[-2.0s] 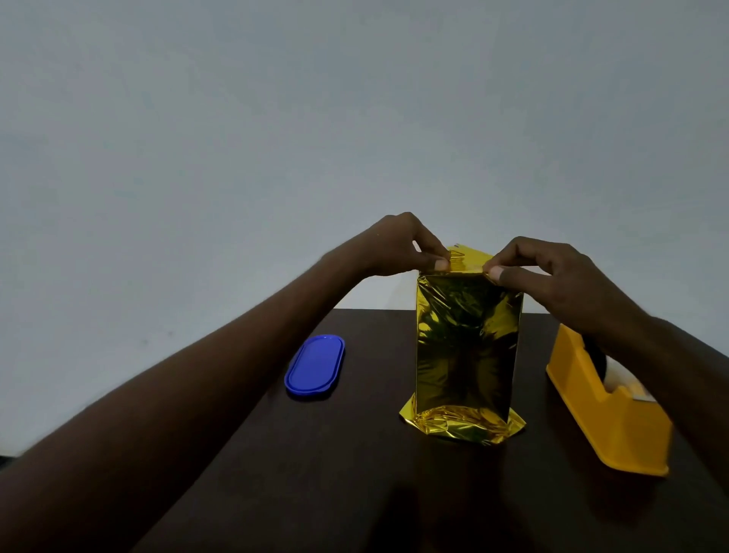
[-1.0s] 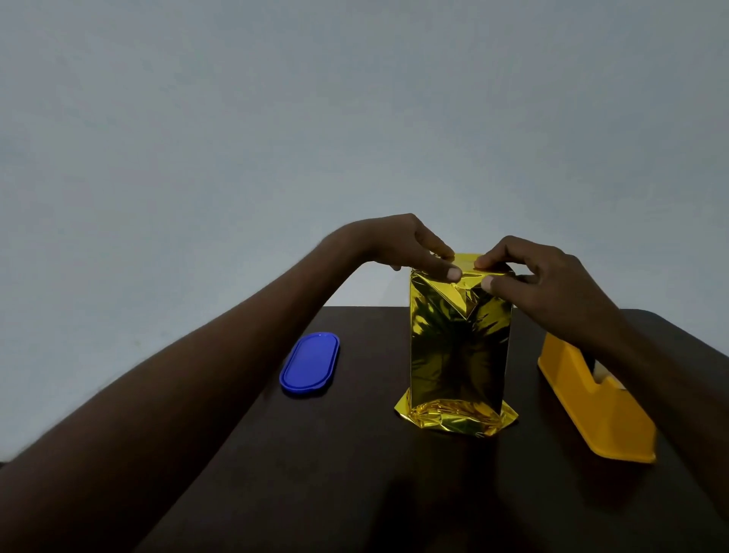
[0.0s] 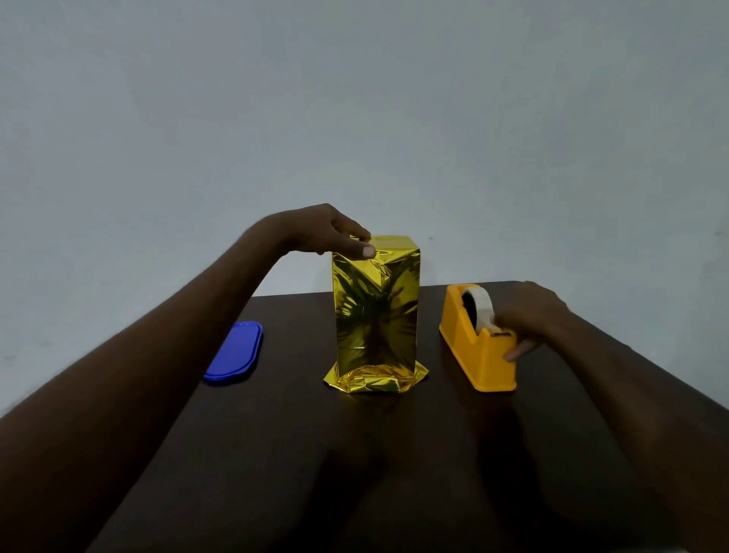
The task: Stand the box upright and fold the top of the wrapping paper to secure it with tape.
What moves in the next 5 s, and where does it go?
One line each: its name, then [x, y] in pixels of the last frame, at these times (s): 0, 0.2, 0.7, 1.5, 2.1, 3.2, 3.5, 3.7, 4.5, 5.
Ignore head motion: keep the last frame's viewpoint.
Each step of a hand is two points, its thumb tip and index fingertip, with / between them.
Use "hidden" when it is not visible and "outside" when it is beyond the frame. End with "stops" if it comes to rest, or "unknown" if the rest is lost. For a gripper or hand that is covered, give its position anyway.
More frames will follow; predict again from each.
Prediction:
strip of clear tape: hidden hidden [505, 328] [501, 352] [462, 274] [379, 240] [382, 236] [382, 240] hidden hidden
left hand: [374, 246]/[374, 236] [371, 244]/[372, 234] [381, 244]/[378, 235] [380, 246]/[379, 235] [375, 250]/[372, 237] [372, 250]/[371, 240] [372, 249]/[370, 241] [372, 250]/[370, 239] [368, 227]/[360, 215] [357, 232]/[351, 224]
right hand: [473, 327]/[495, 323] [490, 307]/[495, 312] [513, 329]/[509, 350] [499, 357]/[502, 364] [462, 272]/[461, 282] [369, 239]/[415, 234] [372, 232]/[389, 242] [373, 240]/[383, 252] [381, 238]/[386, 247] [391, 227]/[380, 232]

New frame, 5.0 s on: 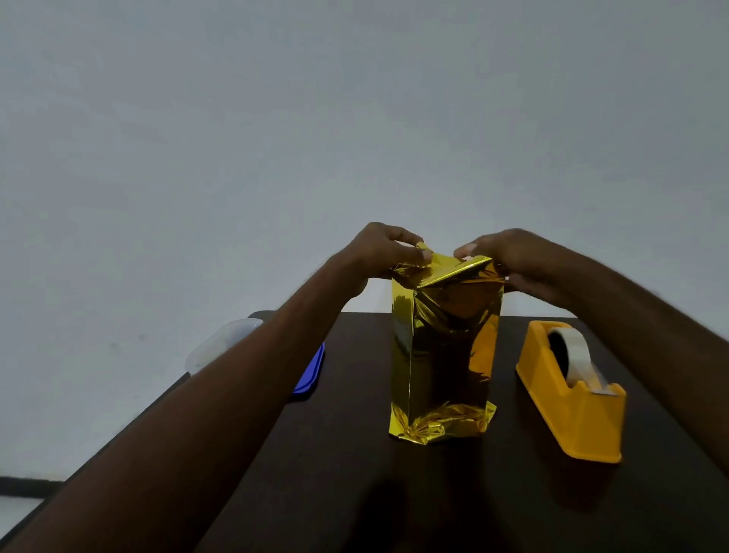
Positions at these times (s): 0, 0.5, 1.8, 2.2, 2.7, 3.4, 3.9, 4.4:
box wrapped in gold foil: [443, 347] [446, 361] [455, 337] [453, 336] [452, 335] [452, 332] [444, 341] [444, 341]
left hand: [430, 258]/[422, 249] [411, 261]/[409, 259] [471, 231]/[458, 232] [479, 241]/[460, 234] [475, 251]/[475, 233] [464, 237]/[463, 231] [462, 235]/[459, 229] [456, 239]/[467, 233]
right hand: [468, 255]/[454, 260] [427, 256]/[426, 255] [493, 285]/[486, 273] [490, 283]/[480, 272] [489, 280]/[483, 274] [493, 278]/[479, 278] stops

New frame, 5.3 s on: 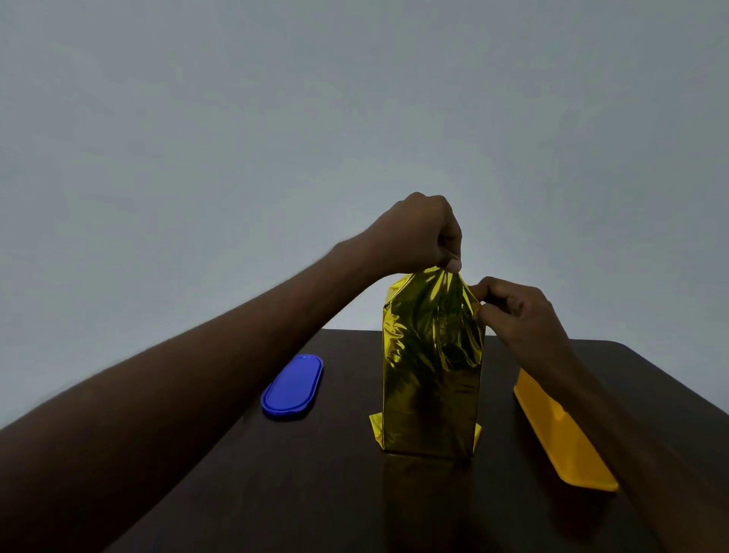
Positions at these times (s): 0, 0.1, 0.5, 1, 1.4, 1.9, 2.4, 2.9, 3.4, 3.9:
left hand: [457, 266]/[455, 262] [459, 265]/[455, 261] [456, 263]/[449, 261] [454, 274]/[446, 274] [450, 281]/[443, 276] [446, 283]/[448, 280] [452, 269]/[447, 273] [453, 268]/[450, 269] [452, 272]/[446, 274] [454, 280]/[450, 277]
right hand: [477, 305]/[464, 309] [474, 305]/[461, 309] [471, 293]/[470, 314] [480, 296]/[472, 289] [477, 297]/[461, 291] [478, 294]/[467, 285] [481, 294]/[471, 287] [480, 292]/[472, 285] [473, 296]/[473, 292] [477, 296]/[471, 286]

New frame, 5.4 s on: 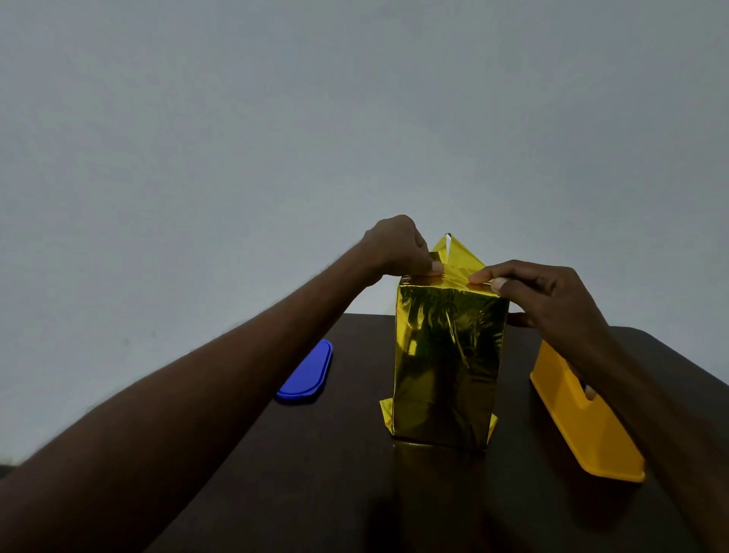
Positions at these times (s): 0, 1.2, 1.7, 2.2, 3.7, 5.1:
box wrapped in gold foil: [448, 353] [449, 361] [455, 364] [462, 365] [465, 369] [468, 375]
strip of clear tape: hidden hidden hidden hidden [627, 419] [490, 263]
left hand: [440, 266]/[424, 271] [490, 323]/[474, 272] [492, 319]/[465, 281] [502, 320]/[471, 283] [503, 317]/[478, 274] [505, 319]/[475, 279]
right hand: [499, 281]/[479, 278] [503, 280]/[479, 276] [584, 338]/[601, 348] [605, 381]/[624, 383] [620, 423]/[624, 430] [485, 261]/[500, 273]

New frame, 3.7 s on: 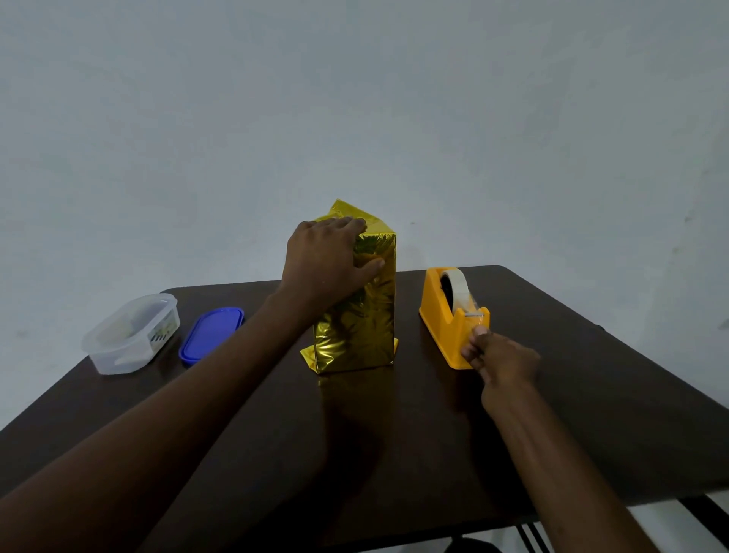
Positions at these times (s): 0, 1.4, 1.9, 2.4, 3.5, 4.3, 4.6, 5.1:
strip of clear tape: [477, 324] [371, 212] [371, 224] [380, 225] hidden hidden hidden hidden
right hand: [473, 328]/[476, 332] [366, 211]/[379, 220] [363, 217]/[387, 225] [379, 219]/[384, 229] [366, 212]/[364, 246] [381, 217]/[375, 245] [437, 256]/[445, 275] [473, 299]/[483, 304]

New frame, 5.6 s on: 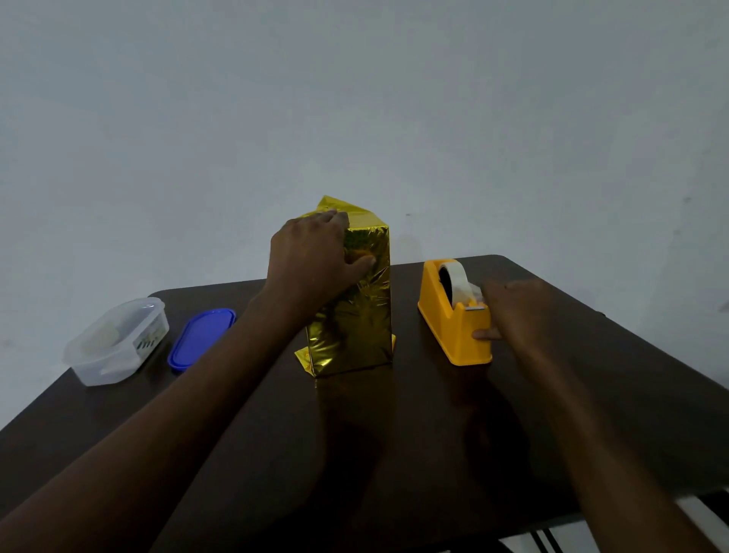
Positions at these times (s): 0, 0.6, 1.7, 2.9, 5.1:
strip of clear tape: hidden [476, 324] [473, 324] [328, 180] [321, 219]
left hand: [373, 253]/[343, 217] [374, 253]/[344, 215] [373, 252]/[344, 213] [377, 262]/[338, 216] [369, 267]/[341, 212]
right hand: [485, 285]/[486, 301] [480, 328]/[480, 332] [470, 331]/[468, 331] [322, 175]/[331, 184] [317, 223]/[321, 229]

